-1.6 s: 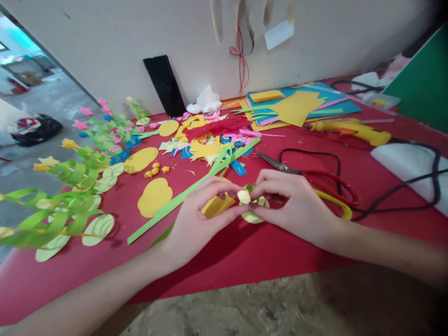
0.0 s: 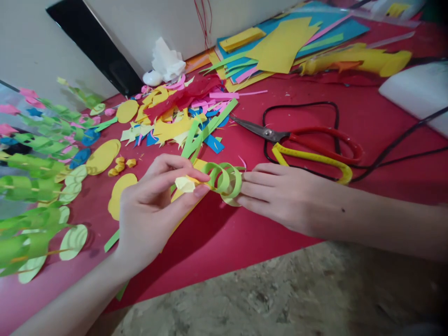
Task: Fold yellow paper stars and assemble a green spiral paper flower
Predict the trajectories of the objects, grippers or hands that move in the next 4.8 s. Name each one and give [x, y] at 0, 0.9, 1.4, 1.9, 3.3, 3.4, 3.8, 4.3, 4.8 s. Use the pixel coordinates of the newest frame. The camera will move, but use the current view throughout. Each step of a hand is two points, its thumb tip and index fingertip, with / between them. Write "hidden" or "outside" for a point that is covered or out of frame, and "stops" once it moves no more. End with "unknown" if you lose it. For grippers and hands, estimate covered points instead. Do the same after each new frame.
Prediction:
green spiral paper flower with pale yellow star and round base: [219, 180] [225, 178] [223, 179] [223, 179] [235, 183] [236, 182] [231, 180] stops
left hand: [206, 187]/[213, 177] [219, 205]/[227, 202] [217, 209]/[228, 207] [216, 210]/[229, 209] [214, 213]/[226, 204] [215, 214]/[227, 204] [215, 214]/[226, 206] [218, 203]/[223, 202] [220, 188]/[224, 161]
right hand: [255, 207]/[236, 204] [254, 209]/[239, 203] [255, 209]/[235, 204] [254, 211]/[238, 204] [267, 205]/[260, 205] [265, 206]/[254, 203] [257, 210]/[237, 201] stops

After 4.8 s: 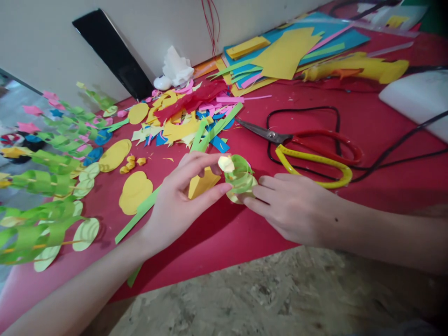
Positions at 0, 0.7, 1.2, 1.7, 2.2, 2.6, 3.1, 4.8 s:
yellow hot glue gun: [357, 68] [357, 68] [357, 68] [357, 68] [357, 68] [357, 68] [357, 68] [344, 58]
left hand: [227, 185]/[231, 160] [230, 182]/[236, 172] [219, 186]/[223, 178] [219, 188]/[224, 178] [216, 184]/[225, 173] [216, 182]/[227, 170] [212, 181]/[225, 173] [209, 182]/[218, 179]
right hand: [260, 207]/[240, 198] [260, 209]/[241, 201] [260, 208]/[245, 203] [262, 206]/[250, 201] [269, 180]/[258, 181] [265, 162]/[253, 150] [260, 191]/[252, 193] [360, 65]/[368, 68]

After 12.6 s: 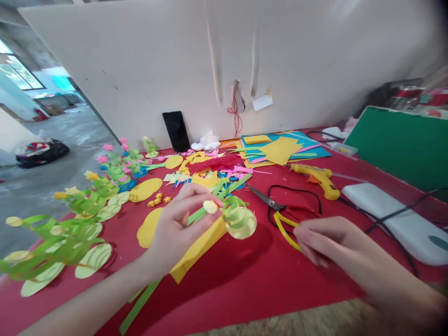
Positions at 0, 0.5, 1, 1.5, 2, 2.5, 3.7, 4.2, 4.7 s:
green spiral paper flower with pale yellow star and round base: [234, 216] [211, 197] [210, 197] [213, 197] [211, 195] [207, 208] [232, 231] stops
yellow hot glue gun: [317, 176] [317, 176] [317, 176] [317, 176] [317, 176] [317, 176] hidden hidden [339, 151]
left hand: [218, 211]/[224, 209] [188, 195]/[193, 191] [189, 194]/[192, 192] [193, 195]/[194, 189] [192, 195]/[195, 189] [203, 200]/[199, 195] [238, 233]/[235, 227] [240, 237]/[238, 233] [236, 234]/[235, 230]
right hand: [286, 232]/[303, 262] [239, 202]/[239, 231] [237, 208]/[239, 232] [237, 208]/[244, 232] [236, 202]/[238, 224] [233, 208]/[243, 228] unknown

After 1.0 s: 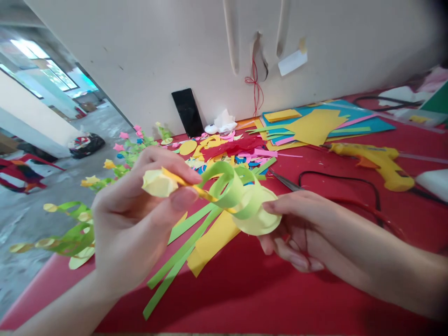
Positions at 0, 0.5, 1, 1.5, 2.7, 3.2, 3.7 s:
green spiral paper flower with pale yellow star and round base: [225, 191] [229, 191] [226, 189] [221, 206] [254, 231] [258, 236] [257, 232]
yellow hot glue gun: [374, 160] [374, 160] [374, 160] [374, 160] hidden hidden [409, 121]
left hand: [193, 190]/[196, 187] [199, 191]/[199, 183] [198, 191]/[200, 183] [214, 199]/[207, 191] [263, 233]/[259, 226] [266, 239]/[262, 234] [260, 233]/[259, 229]
right hand: [263, 204]/[266, 238] [263, 204]/[273, 239] [260, 196]/[264, 226] [256, 203]/[270, 229] unknown

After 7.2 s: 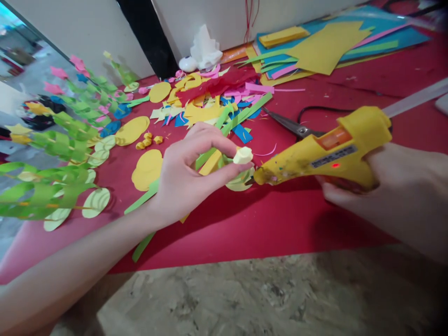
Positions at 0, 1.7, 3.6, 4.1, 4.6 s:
yellow hot glue gun: [329, 154] hidden [348, 161] [338, 160] [389, 96]
left hand: [247, 163]/[239, 163] [248, 167]/[241, 164] [248, 169]/[241, 165] [246, 172]/[241, 163] [243, 169]/[240, 163]

